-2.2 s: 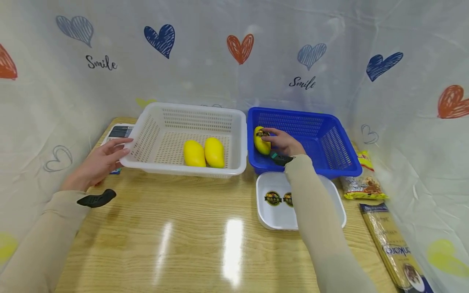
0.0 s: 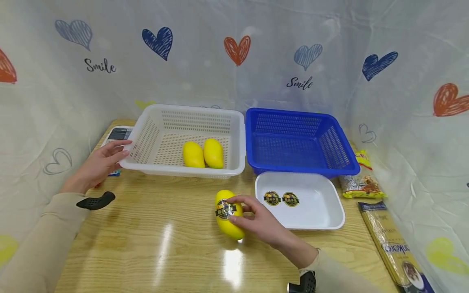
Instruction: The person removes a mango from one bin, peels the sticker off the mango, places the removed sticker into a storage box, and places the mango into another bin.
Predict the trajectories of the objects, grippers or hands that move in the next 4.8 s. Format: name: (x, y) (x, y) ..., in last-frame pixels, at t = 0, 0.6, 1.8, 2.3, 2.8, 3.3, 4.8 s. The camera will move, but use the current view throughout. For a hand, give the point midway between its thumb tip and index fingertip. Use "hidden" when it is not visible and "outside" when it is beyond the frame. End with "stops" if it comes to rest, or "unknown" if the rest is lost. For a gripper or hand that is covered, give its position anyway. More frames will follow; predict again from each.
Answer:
yellow mango: (229, 215) (218, 219) (216, 216) (218, 216) stops
black and gold sticker: (225, 210) (214, 213) (213, 212) (215, 210) (219, 210) (219, 210) (300, 187)
left hand: (128, 147) (128, 147) (204, 204) (214, 210) (219, 210) stops
right hand: (226, 211) (214, 213) (222, 206) (222, 208) (222, 209) (223, 203) (298, 180)

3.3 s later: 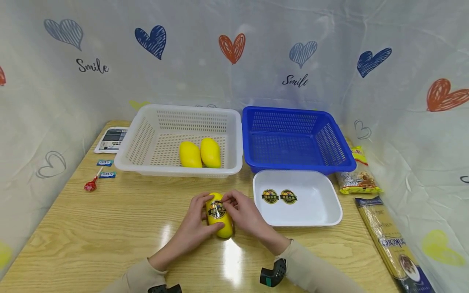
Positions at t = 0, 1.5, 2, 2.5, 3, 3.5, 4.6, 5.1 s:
black and gold sticker: (217, 210) (298, 184) (304, 190) (305, 195) stops
left hand: (217, 210) (217, 210) (217, 210) (218, 210) (218, 210) (218, 210) (174, 174) (128, 142)
right hand: (221, 203) (295, 178) (301, 187) (301, 195) (300, 198) (297, 197) (216, 219) (215, 220)

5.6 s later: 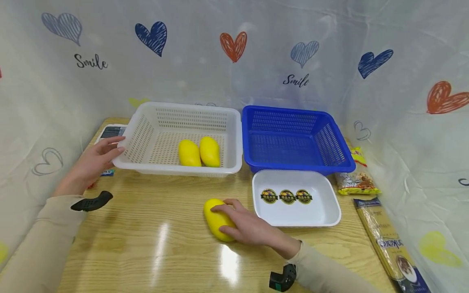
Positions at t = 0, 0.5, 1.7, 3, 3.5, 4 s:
yellow mango: (219, 220) (217, 181) (212, 153) (211, 149) (208, 154) (209, 155)
yellow mango: (210, 151) (210, 151) (202, 149) (197, 141) (186, 141) (190, 141)
yellow mango: (189, 154) (189, 154) (189, 154) (181, 155) (174, 156) (174, 156)
right hand: (214, 219) (216, 172) (205, 145) (207, 140) (202, 147) (210, 134)

